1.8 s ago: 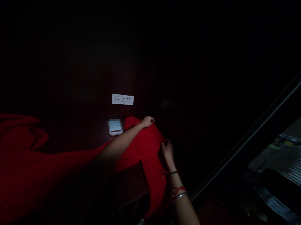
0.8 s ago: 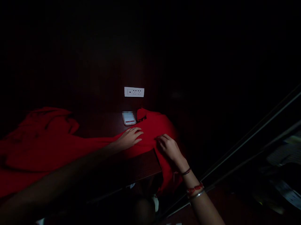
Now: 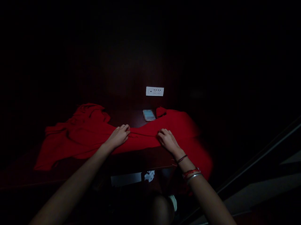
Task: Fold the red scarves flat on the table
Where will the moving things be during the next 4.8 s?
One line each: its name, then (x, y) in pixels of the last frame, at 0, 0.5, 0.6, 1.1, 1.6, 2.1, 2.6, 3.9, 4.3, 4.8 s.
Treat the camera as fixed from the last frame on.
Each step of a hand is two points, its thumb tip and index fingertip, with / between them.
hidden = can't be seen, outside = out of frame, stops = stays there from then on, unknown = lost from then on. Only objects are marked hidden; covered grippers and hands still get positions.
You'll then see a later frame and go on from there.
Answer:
left hand: (128, 135)/(130, 135) (123, 136)/(123, 136) (121, 141)/(120, 141) (127, 140)/(125, 138) (137, 123)/(137, 125) (134, 129)/(134, 128) (132, 124)/(132, 124) (135, 139)/(135, 140) (132, 140)/(131, 142) (141, 142)/(141, 141)
right hand: (159, 137)/(157, 136) (160, 139)/(158, 136) (162, 139)/(158, 138) (161, 143)/(157, 141) (158, 120)/(157, 118) (160, 118)/(159, 117) (159, 143)/(155, 139) (160, 141)/(158, 140) (160, 142)/(160, 142) (156, 143)/(155, 139)

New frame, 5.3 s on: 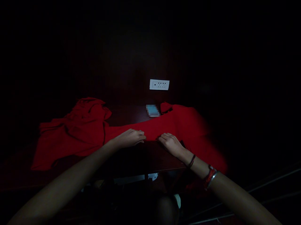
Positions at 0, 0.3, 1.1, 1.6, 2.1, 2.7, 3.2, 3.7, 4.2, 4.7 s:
long red scarf: (148, 130) (148, 130) (148, 130) (148, 131) (140, 136) (136, 135) (137, 133) (137, 135) (140, 135) (142, 134)
left hand: (144, 141)/(143, 141) (143, 140)/(142, 141) (138, 142)/(137, 143) (137, 142)/(137, 144) (103, 143)/(112, 141) (42, 114)/(53, 111) unknown
right hand: (159, 142)/(158, 142) (158, 143)/(158, 141) (165, 139)/(163, 139) (169, 141)/(167, 141) (153, 147)/(146, 143) (153, 145)/(149, 142) (154, 145)/(148, 142) (153, 145)/(149, 142) (153, 145)/(150, 142) (150, 146)/(149, 144)

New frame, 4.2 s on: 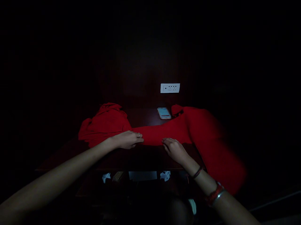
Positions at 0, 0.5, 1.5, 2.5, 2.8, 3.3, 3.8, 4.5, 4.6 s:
left hand: (136, 143)/(141, 144) (147, 141)/(147, 141) (145, 139)/(144, 141) (138, 144)/(144, 145) (148, 138)/(148, 138) (149, 148)/(151, 136) (147, 143)/(145, 132) (152, 127)/(152, 127) (154, 127)/(154, 127)
right hand: (164, 145)/(161, 142) (162, 146)/(161, 144) (164, 143)/(164, 144) (166, 145)/(164, 146) (164, 145)/(162, 142) (159, 143)/(158, 134) (159, 134)/(163, 127) (159, 136)/(160, 133) (161, 136)/(161, 135)

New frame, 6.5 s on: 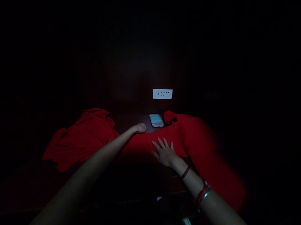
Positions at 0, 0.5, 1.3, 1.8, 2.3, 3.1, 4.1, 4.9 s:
long red scarf: (145, 146) (145, 146) (145, 147) (144, 146) (144, 146) (142, 147) (142, 147) (138, 147)
left hand: (148, 133)/(147, 133) (156, 133)/(156, 131) (144, 136)/(141, 135) (136, 138)/(136, 135) (133, 139)/(134, 134) (126, 138)/(125, 136) (131, 138)/(130, 135) (92, 139)/(99, 137)

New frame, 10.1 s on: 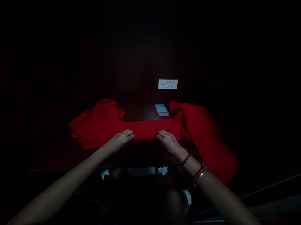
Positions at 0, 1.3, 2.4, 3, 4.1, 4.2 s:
left hand: (128, 138)/(132, 139) (127, 140)/(128, 142) (131, 129)/(133, 130) (120, 139)/(128, 136) (140, 124)/(140, 123) (140, 124)/(140, 123)
right hand: (158, 139)/(157, 140) (156, 139)/(154, 138) (149, 132)/(148, 132) (152, 142)/(151, 142) (151, 139)/(151, 131) (151, 139)/(152, 131)

